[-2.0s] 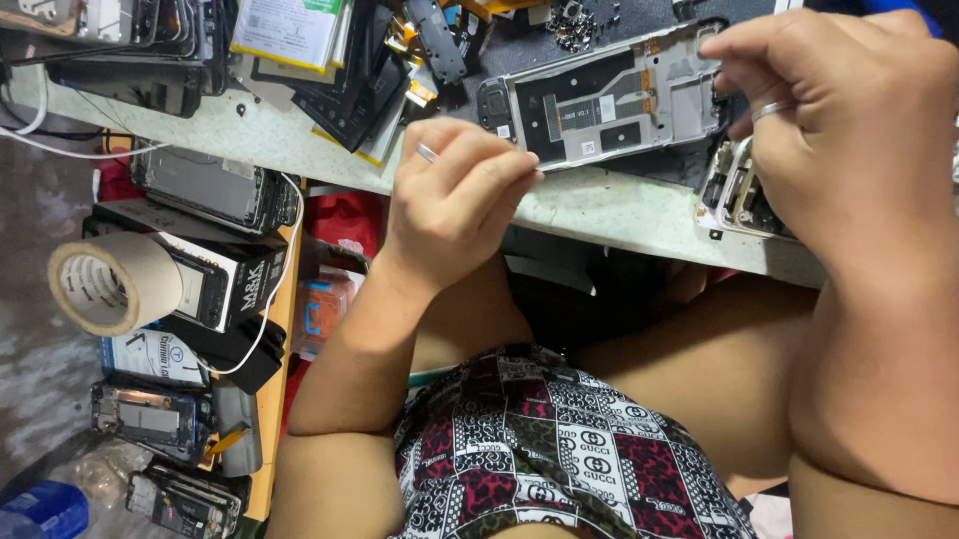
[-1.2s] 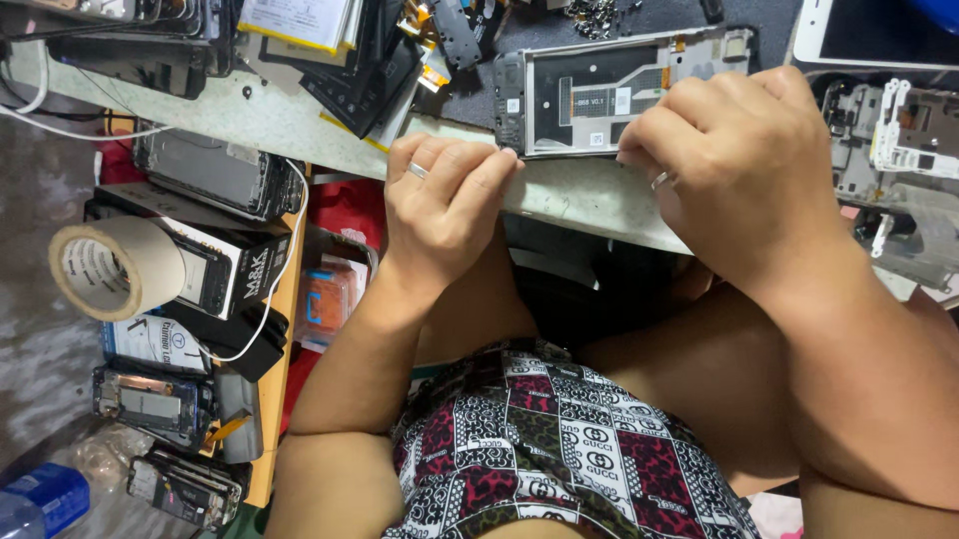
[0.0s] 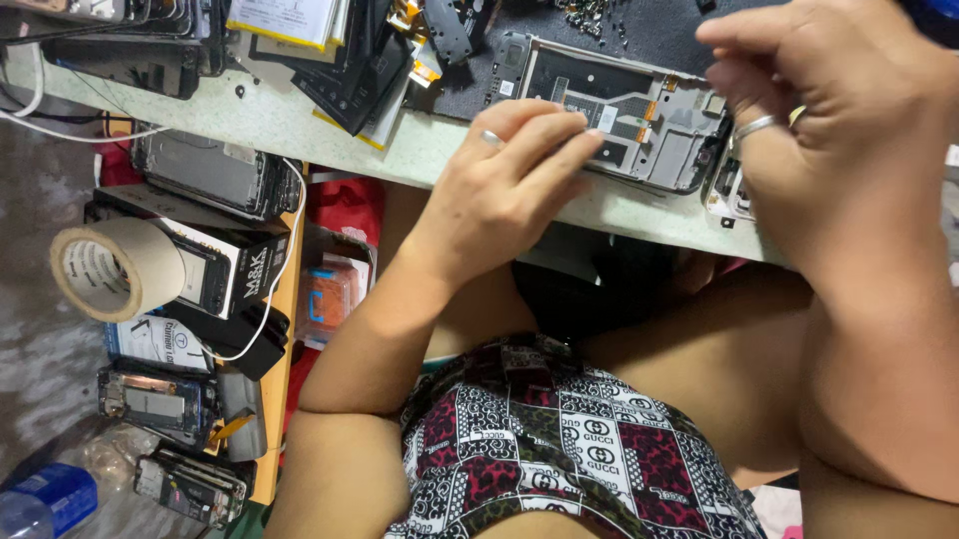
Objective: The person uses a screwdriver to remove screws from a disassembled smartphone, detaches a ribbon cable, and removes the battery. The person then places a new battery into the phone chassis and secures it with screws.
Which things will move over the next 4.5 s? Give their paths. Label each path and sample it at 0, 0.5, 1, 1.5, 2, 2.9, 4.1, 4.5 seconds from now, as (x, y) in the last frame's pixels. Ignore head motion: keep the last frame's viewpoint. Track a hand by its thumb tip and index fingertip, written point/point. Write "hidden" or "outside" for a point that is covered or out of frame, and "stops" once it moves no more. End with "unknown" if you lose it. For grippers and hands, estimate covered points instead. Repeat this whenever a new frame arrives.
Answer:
disassembled smartphone chassis: (607, 114) (607, 118) (588, 36) (514, 58) (640, 65) (596, 100) (570, 117) (580, 122)
black plastic phone speaker cover: (509, 69) (511, 72) hidden hidden hidden (498, 78) (491, 94) (493, 102)
left hand: (575, 181)/(589, 136) (582, 169)/(583, 159) (499, 98)/(501, 94) (420, 60)/(461, 49) (519, 112)/(516, 106) (480, 122)/(476, 109) (459, 103)/(441, 91) (472, 96)/(463, 86)
right hand: (719, 101)/(720, 63) (653, 161)/(652, 111) (650, 134)/(666, 74) (606, 142)/(614, 80) (788, 52)/(815, 8) (606, 181)/(612, 131) (585, 179)/(583, 107) (583, 186)/(578, 105)

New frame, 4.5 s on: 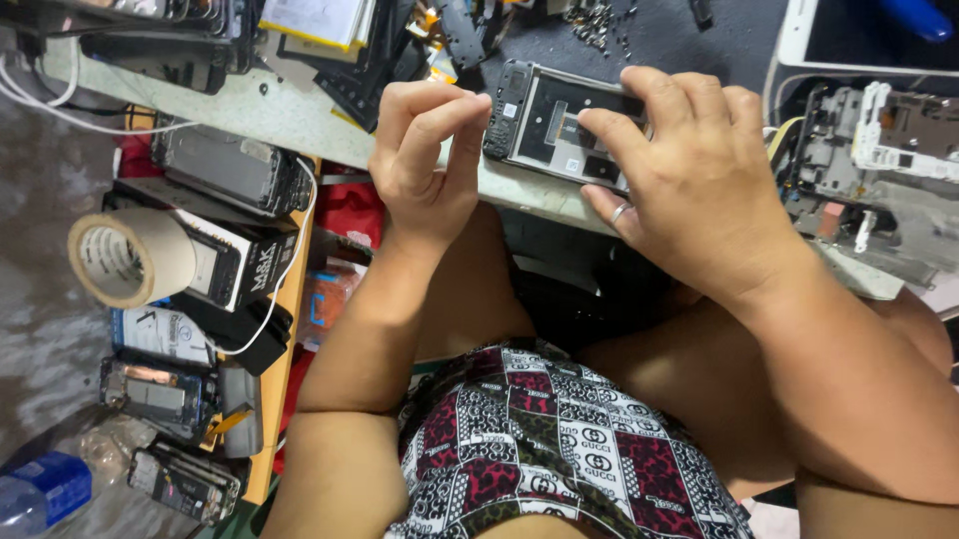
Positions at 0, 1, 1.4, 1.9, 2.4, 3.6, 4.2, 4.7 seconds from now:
red-capped precision screwdriver: hidden hidden (388, 14) (442, 66) (451, 95) (502, 79) (552, 54) (545, 69)
black plastic phone speaker cover: (508, 109) (505, 119) (520, 107) (527, 99) (524, 96) (540, 66) hidden hidden

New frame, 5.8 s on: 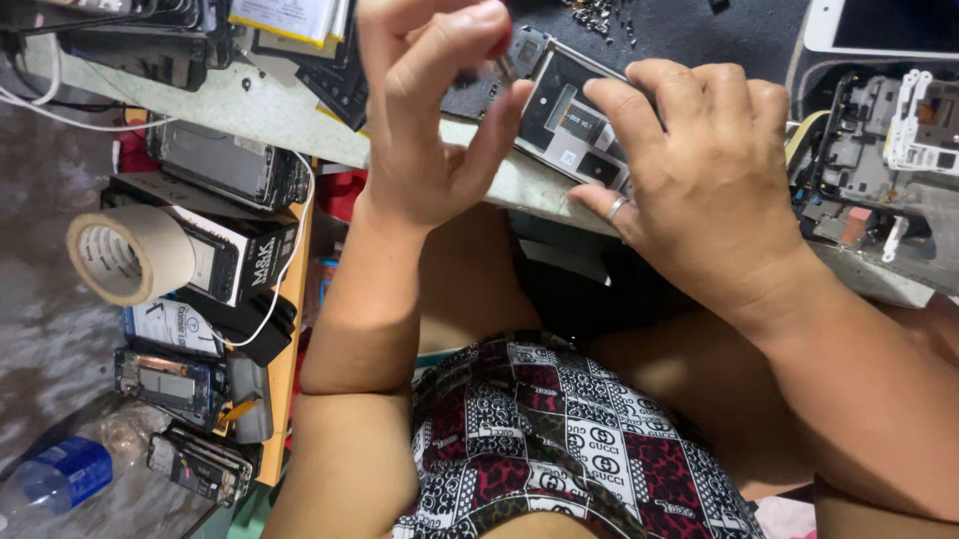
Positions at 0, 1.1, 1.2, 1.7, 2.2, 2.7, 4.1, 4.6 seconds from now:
disassembled smartphone chassis: (587, 123) (576, 117) (565, 116) (548, 119) (550, 116) (551, 122) (557, 121) (577, 138)
red-capped precision screwdriver: (503, 63) (391, 69) (379, 65) (396, 62) (425, 67) (393, 65) (466, 81) (449, 36)
black plastic phone speaker cover: (524, 54) (504, 86) (502, 86) (511, 85) (512, 81) (511, 80) (496, 40) (542, 11)
left hand: (522, 79)/(474, 21) (442, 69)/(307, 41) (435, 69)/(298, 46) (456, 71)/(322, 31) (475, 78)/(382, 21) (441, 98)/(354, 26) (479, 87)/(469, 103) (497, 61)/(499, 109)
right hand: (581, 200)/(594, 93) (571, 172)/(592, 96) (569, 146)/(572, 103) (579, 119)/(556, 104) (559, 117)/(556, 84) (566, 107)/(560, 87) (581, 116)/(561, 97) (578, 72)/outside

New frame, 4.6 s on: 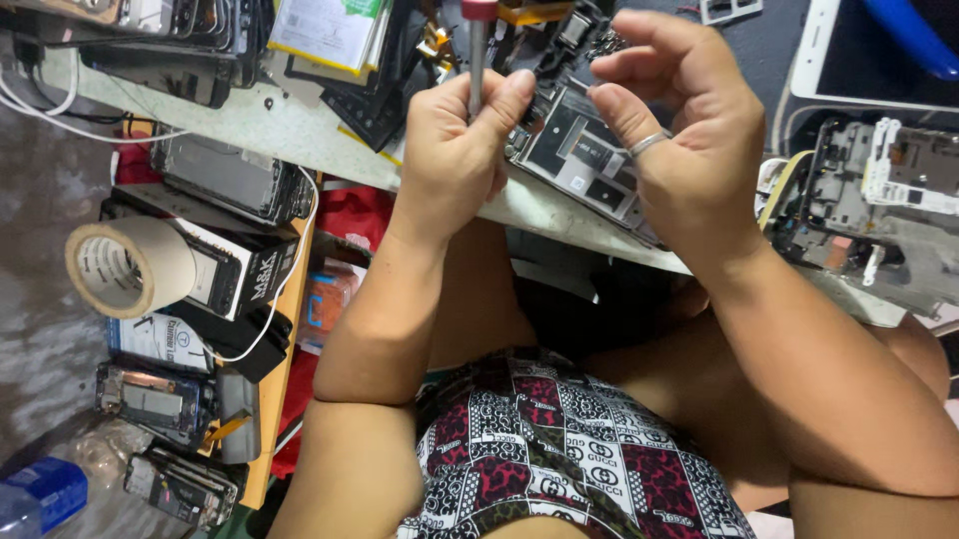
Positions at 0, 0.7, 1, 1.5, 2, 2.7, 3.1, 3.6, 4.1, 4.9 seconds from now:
disassembled smartphone chassis: (592, 157) (592, 157) (581, 142) (582, 137) (580, 130) (584, 129) (589, 127) (591, 125) (609, 139) (611, 134)
red-capped precision screwdriver: (478, 63) (359, 120) (443, 127) (471, 123) (393, 179) (474, 152) (503, 139) (434, 164) (411, 141) (417, 139)
black plastic phone speaker cover: (566, 45) (479, 50) (505, 68) (505, 68) (505, 68) (516, 80) (527, 56) (517, 67) hidden hidden
left hand: (519, 87)/(517, 129) (450, 101)/(428, 121) (477, 108)/(450, 115) (484, 112)/(465, 116) (457, 124)/(475, 118) (499, 99)/(488, 86) (518, 100)/(521, 82) (499, 107)/(481, 87) (472, 124)/(465, 106) (478, 120)/(475, 109)
right hand: (595, 97)/(616, 38) (623, 124)/(616, 114) (577, 215)/(582, 126) (588, 195)/(577, 121) (591, 192)/(588, 130) (596, 192)/(590, 130) (595, 190)/(589, 128) (610, 183)/(606, 149) (659, 209)/(680, 189) (629, 193)/(646, 218)

